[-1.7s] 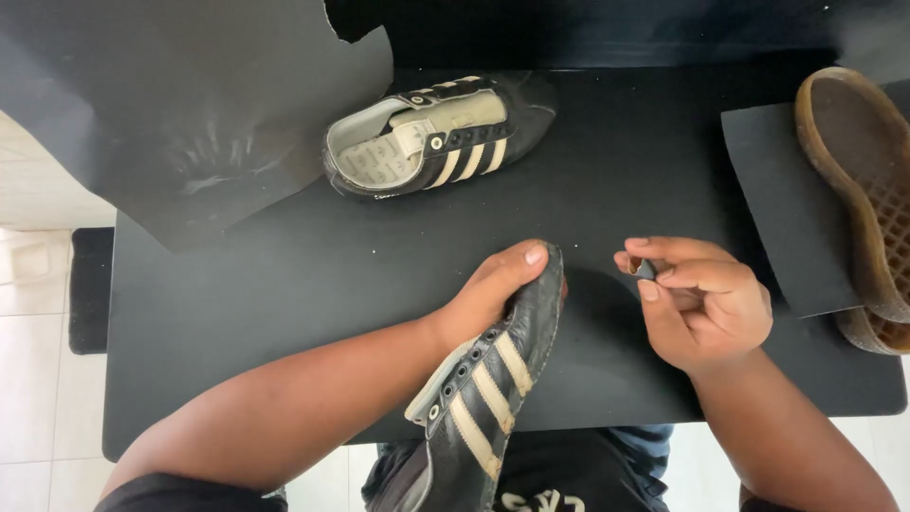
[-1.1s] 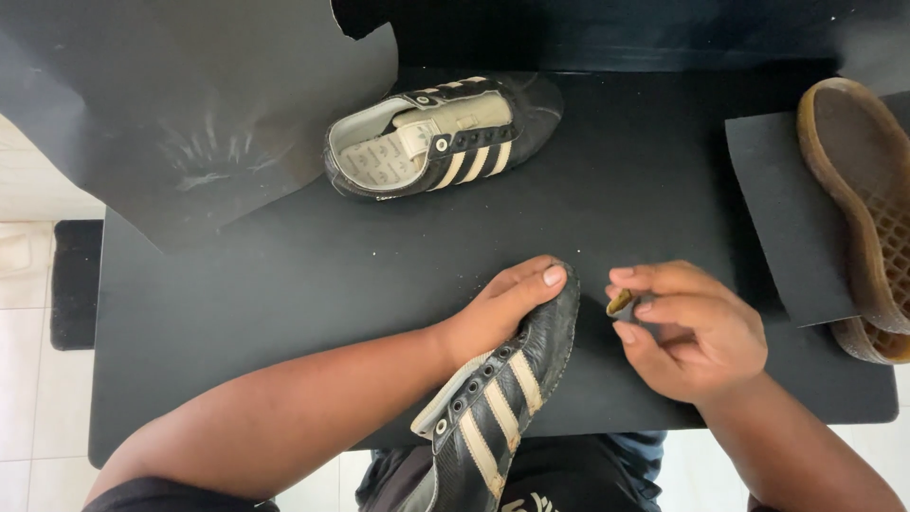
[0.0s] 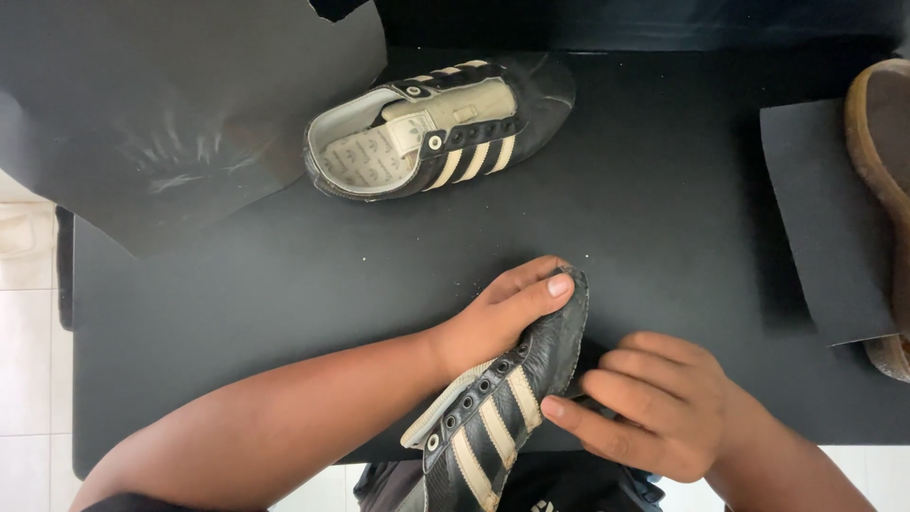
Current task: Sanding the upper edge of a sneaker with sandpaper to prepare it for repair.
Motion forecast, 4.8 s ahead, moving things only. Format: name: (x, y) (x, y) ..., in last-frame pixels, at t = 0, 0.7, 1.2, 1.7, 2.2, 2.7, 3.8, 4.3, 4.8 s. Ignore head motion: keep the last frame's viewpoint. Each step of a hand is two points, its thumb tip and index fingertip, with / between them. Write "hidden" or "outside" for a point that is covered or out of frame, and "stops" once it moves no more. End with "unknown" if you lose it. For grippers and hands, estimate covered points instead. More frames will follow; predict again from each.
small piece of sandpaper: (576, 391) hidden hidden (614, 375) (603, 369) (574, 391) (568, 402) (580, 370) (566, 405)
right hand: (572, 408)/(551, 404) (594, 413)/(566, 393) (591, 410)/(565, 392) (621, 380)/(621, 358) (606, 383)/(622, 371) (589, 391)/(583, 390) (571, 414)/(575, 413) (585, 376)/(596, 376) (571, 418)/(576, 416)

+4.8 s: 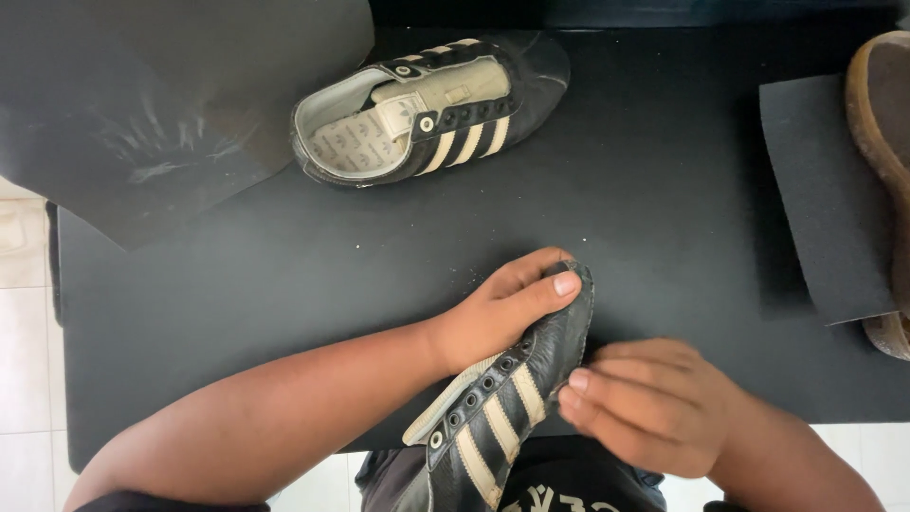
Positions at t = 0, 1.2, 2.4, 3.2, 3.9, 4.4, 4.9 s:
small piece of sandpaper: (564, 391) (577, 361) (569, 379) (578, 352) (578, 354) (558, 395) (577, 380)
right hand: (569, 404)/(574, 401) (583, 384)/(589, 372) (567, 396)/(578, 393) (587, 362)/(591, 359) (579, 365)/(585, 361) (564, 405)/(569, 404) (589, 382)/(590, 368)

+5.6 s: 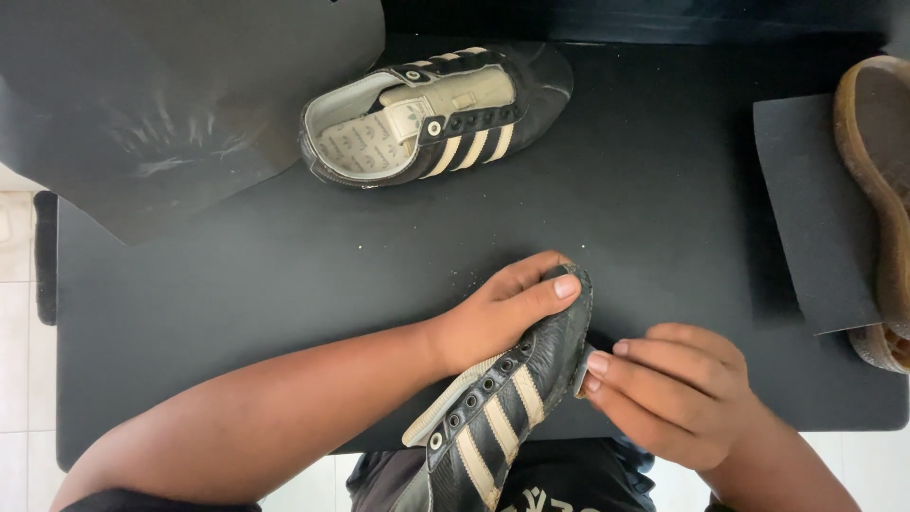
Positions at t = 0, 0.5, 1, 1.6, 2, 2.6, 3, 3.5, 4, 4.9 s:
small piece of sandpaper: (582, 373) (578, 372) (568, 383) (574, 354) (576, 351) (578, 364) (587, 343) (574, 368) (581, 347) (564, 380)
left hand: (575, 282)/(572, 302) (576, 283)/(567, 305) (573, 286)/(568, 306) (571, 273)/(558, 299) (575, 279)/(561, 304) (572, 276)/(576, 294) (572, 276)/(585, 275) (571, 273)/(577, 294) stops
right hand: (591, 374)/(590, 381) (582, 376)/(588, 389) (574, 388)/(577, 399) (577, 369)/(579, 372) (577, 355)/(586, 369) (572, 385)/(578, 394) (577, 365)/(587, 371) (562, 401)/(575, 398) (577, 375)/(587, 373) (565, 402)/(580, 408)

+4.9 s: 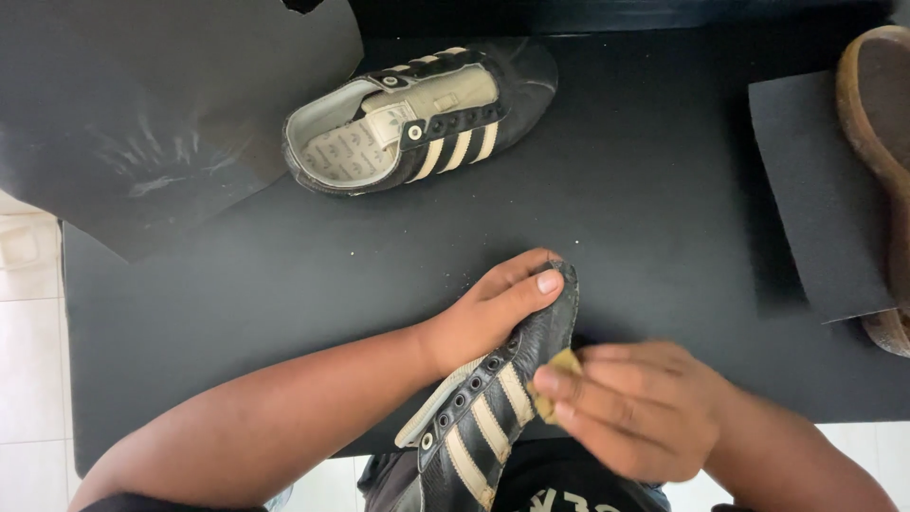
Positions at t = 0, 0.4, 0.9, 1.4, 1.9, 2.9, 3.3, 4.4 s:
small piece of sandpaper: (555, 383) (557, 376) (576, 325) (556, 378) (572, 327) (564, 351) (572, 319) (577, 302)
left hand: (559, 274)/(565, 294) (559, 275)/(568, 294) (560, 274)/(566, 296) (561, 278)/(559, 300) (561, 278)/(568, 300) (560, 278)/(565, 298) (561, 275)/(568, 297) (544, 259)/(564, 294)
right hand: (557, 405)/(570, 411) (561, 398)/(570, 401) (578, 341)/(587, 348) (573, 403)/(572, 405) (576, 352)/(584, 350) (561, 370)/(576, 370) (571, 336)/(586, 339) (589, 325)/(590, 316)

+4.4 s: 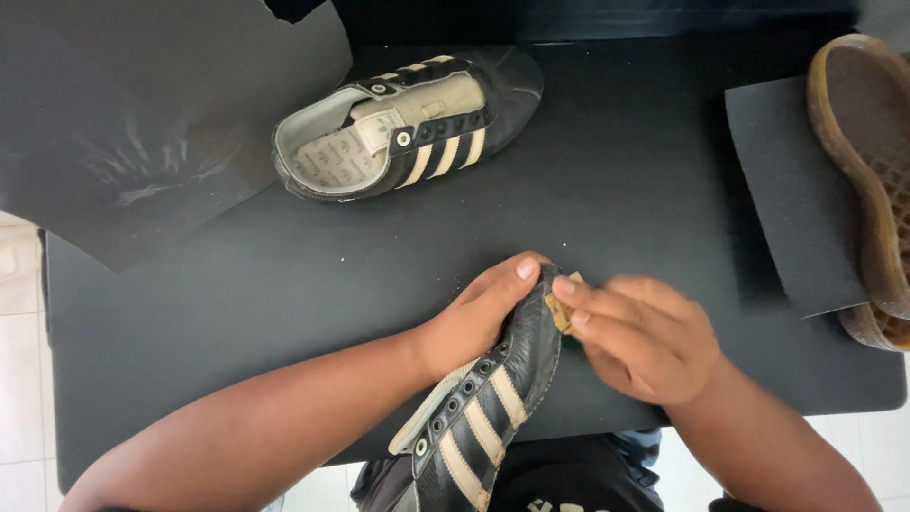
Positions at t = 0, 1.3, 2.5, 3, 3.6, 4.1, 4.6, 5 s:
small piece of sandpaper: (564, 303) (551, 349) (568, 302) (551, 357) (586, 295) (642, 304) (628, 287) (600, 278)
right hand: (577, 325)/(578, 316) (573, 371)/(576, 365) (586, 325)/(587, 317) (564, 382)/(559, 373) (616, 303)/(613, 305) (668, 292)/(671, 310) (635, 291)/(639, 290) (595, 304)/(597, 288)

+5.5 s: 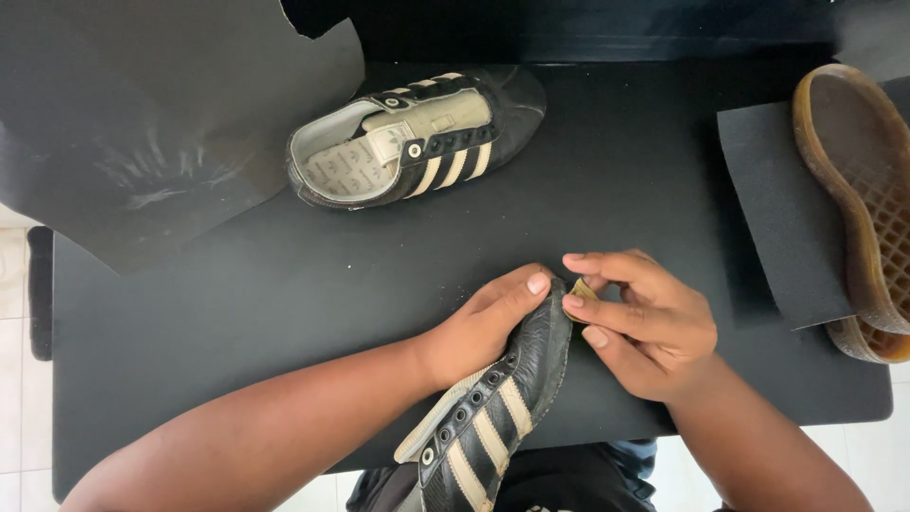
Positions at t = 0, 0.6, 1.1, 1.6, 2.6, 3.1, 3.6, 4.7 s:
small piece of sandpaper: (582, 297) (580, 306) (578, 315) (584, 299) (582, 300) (573, 329) (577, 302) (580, 298)
right hand: (586, 325)/(568, 304) (591, 303)/(588, 293) (592, 316)/(580, 317) (588, 313)/(582, 308) (589, 309)/(584, 306) (578, 348)/(572, 343) (589, 306)/(579, 303) (591, 302)/(581, 299)

